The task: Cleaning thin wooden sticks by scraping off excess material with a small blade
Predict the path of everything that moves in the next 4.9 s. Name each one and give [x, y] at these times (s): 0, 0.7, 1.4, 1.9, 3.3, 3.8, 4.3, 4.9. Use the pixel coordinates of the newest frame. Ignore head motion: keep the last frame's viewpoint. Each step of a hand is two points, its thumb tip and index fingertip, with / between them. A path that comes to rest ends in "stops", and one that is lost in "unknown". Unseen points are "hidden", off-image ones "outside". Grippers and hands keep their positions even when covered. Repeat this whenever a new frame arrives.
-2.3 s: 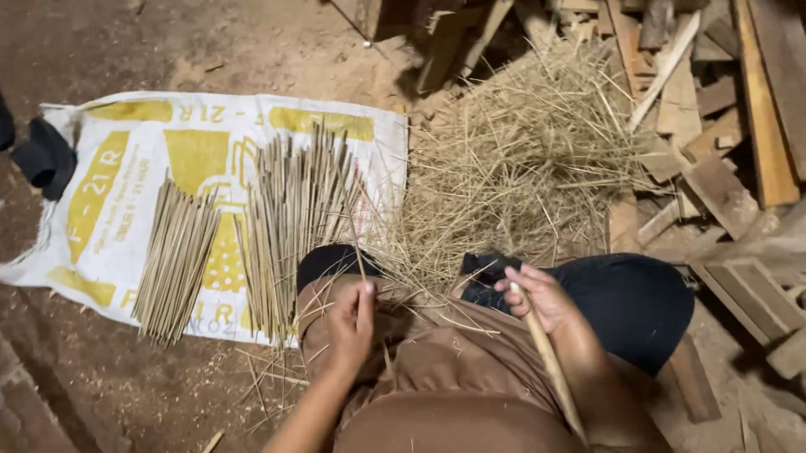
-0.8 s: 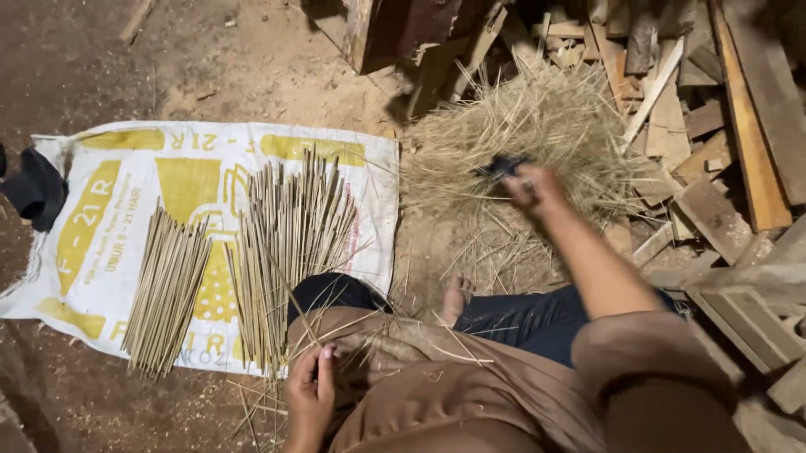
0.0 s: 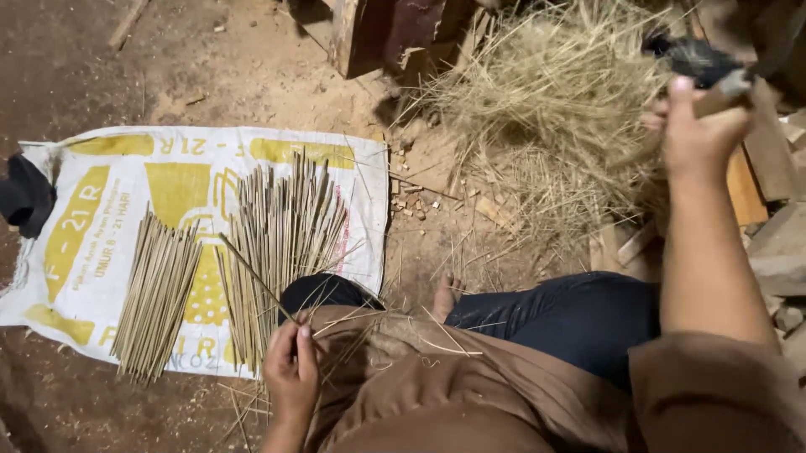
long-handled knife with black-wrapped blade: [720, 94] [499, 363] [477, 369] [497, 352] [517, 324] [488, 351] [447, 375] [478, 352]
thin wooden stick: [280, 305] [292, 356] [336, 359] [416, 309] [405, 325] [402, 323] [408, 318] [401, 327]
pile of straw-like wood shavings: [567, 107] [543, 139] stops
left hand: [306, 332]/[313, 320] [329, 328]/[332, 320] [368, 345]/[373, 333] [377, 350]/[377, 340] [379, 366]/[380, 362] [379, 365]/[381, 362] [383, 364]/[389, 348] [379, 368]/[383, 364]
right hand: [682, 76]/[678, 97] [475, 315]/[463, 307] [444, 302]/[444, 306] [458, 277]/[464, 281] [485, 246]/[492, 248] [437, 282]/[442, 275] [398, 329]/[407, 328] [423, 291]/[431, 288]

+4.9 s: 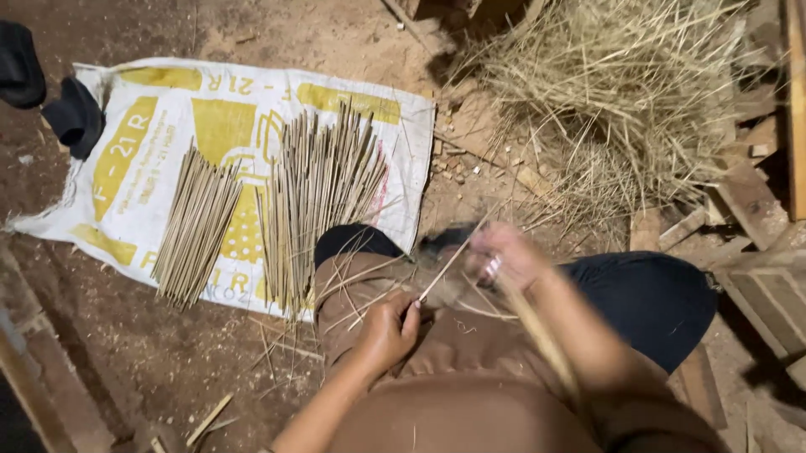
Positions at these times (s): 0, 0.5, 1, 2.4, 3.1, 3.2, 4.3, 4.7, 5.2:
long-handled knife with black-wrapped blade: [518, 302] [533, 282] [528, 278] [522, 286] [509, 300] [516, 296] [541, 289] [518, 299] [535, 287]
left hand: [418, 306]/[422, 304] [415, 307]/[429, 291] [415, 305]/[427, 290] [424, 288]/[422, 284] [445, 285]/[450, 286] [444, 293]/[455, 286] [408, 301]/[410, 297] [422, 283]/[421, 276] [380, 307]/[381, 298]
right hand: [466, 238]/[475, 236] [495, 216]/[494, 215] [487, 213]/[500, 214] [471, 221]/[485, 221] [492, 217]/[483, 240] [493, 226]/[492, 236] [500, 221]/[515, 219] [482, 232]/[490, 236] [498, 227]/[498, 223]

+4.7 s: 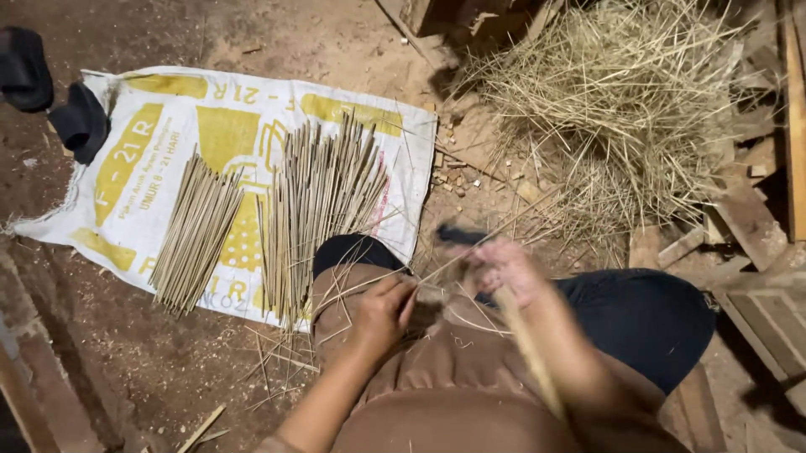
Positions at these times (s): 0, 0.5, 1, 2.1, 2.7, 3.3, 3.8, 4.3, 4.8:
long-handled knife with black-wrapped blade: [514, 315] [532, 304] [515, 301] [402, 254] [404, 230] [430, 241] [446, 244] [489, 286] [506, 293]
thin wooden stick: [438, 271] [435, 274] [427, 277] [325, 263] hidden hidden hidden hidden hidden
thin wooden stick: hidden hidden hidden hidden hidden hidden hidden [269, 244] [416, 252]
left hand: [418, 295]/[418, 288] [376, 318]/[377, 309] [410, 306]/[410, 306] [324, 278]/[323, 272] [215, 252]/[221, 254] [281, 234]/[284, 229] [278, 231]/[281, 234] [280, 252]/[281, 249] [396, 272]/[393, 263]
right hand: [480, 247]/[488, 250] [497, 243]/[497, 239] [478, 237]/[484, 235] [347, 225]/[347, 223] [365, 208]/[367, 209] [399, 215]/[407, 214] [412, 211]/[419, 209] [457, 255]/[475, 250] [474, 225]/[475, 227]

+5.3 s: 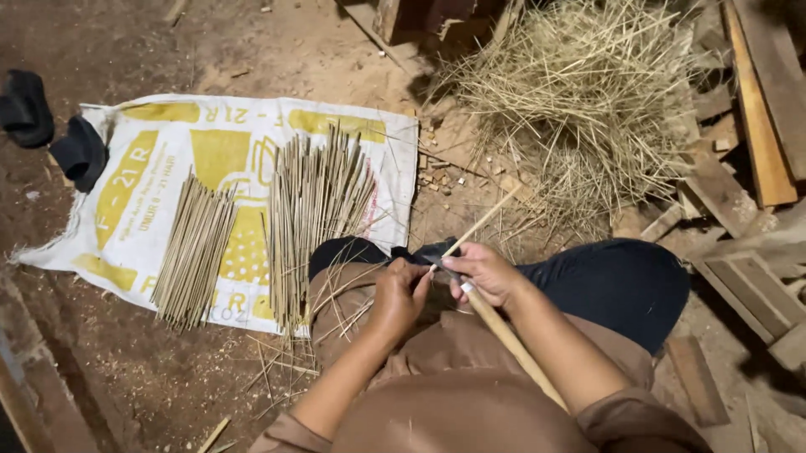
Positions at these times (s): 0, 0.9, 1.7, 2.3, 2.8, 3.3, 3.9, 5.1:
long-handled knife with black-wrapped blade: [486, 312] [476, 316] [533, 278] [539, 250] [527, 257] [552, 273] [586, 235] [491, 355]
thin wooden stick: [463, 237] [454, 246] [457, 244] [447, 245] [447, 246] [465, 264] [470, 257] [464, 274]
left hand: [431, 278]/[430, 275] [422, 284]/[421, 280] [409, 291]/[409, 286] [408, 297]/[411, 297] [412, 295]/[416, 298] [417, 321]/[420, 319] [438, 325]/[442, 321] [418, 327]/[417, 323]
right hand: [441, 263]/[447, 261] [435, 270]/[443, 268] [493, 211]/[502, 208] [507, 181]/[509, 177] [487, 195]/[489, 192] [527, 204]/[526, 205] [544, 168]/[541, 167] [441, 306]/[454, 301]

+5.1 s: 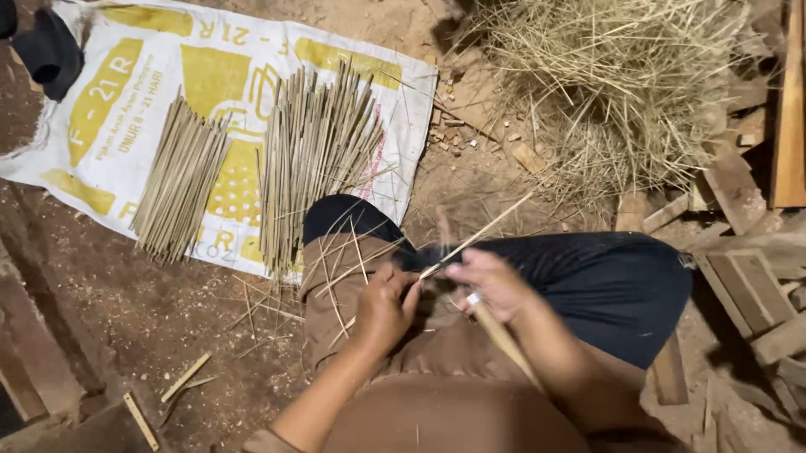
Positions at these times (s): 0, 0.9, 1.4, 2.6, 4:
long-handled knife with black-wrapped blade: [489, 322] [548, 289] [485, 326] [531, 294] [521, 303]
thin wooden stick: [471, 239] [475, 257] [474, 245] [452, 256] [384, 266]
left hand: [418, 288]/[417, 284] [426, 308]/[429, 306] [430, 290]/[428, 289] [404, 303]/[403, 291] [389, 263]/[403, 252]
right hand: [444, 269]/[457, 265] [519, 220]/[523, 220] [440, 277]/[452, 274] [496, 232]/[503, 230] [491, 230]/[496, 229]

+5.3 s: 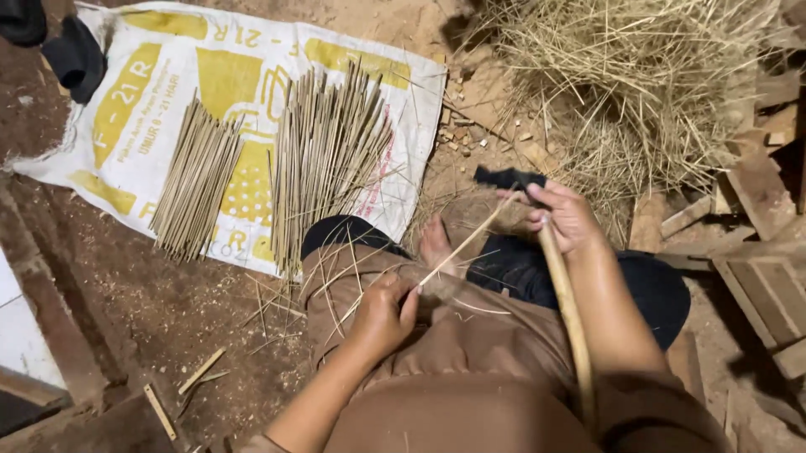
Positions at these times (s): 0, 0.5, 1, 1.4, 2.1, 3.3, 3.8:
long-handled knife with black-wrapped blade: [557, 267] [553, 286] [562, 310] [601, 323] [563, 356] [631, 359] [618, 349]
thin wooden stick: [465, 243] [468, 249] [493, 257] [528, 269] [566, 267] [580, 288] [556, 277]
left hand: [418, 294]/[418, 292] [424, 295]/[426, 292] [441, 297]/[440, 295] [480, 299]/[483, 299] [503, 298]/[509, 297] [546, 296]/[536, 298] [521, 292]/[515, 287]
right hand: [528, 187]/[532, 187] [510, 200]/[526, 198] [549, 229]/[555, 234] [586, 245]/[594, 250] [541, 282]/[553, 289] [653, 282]/[657, 297] [640, 279]/[631, 276]

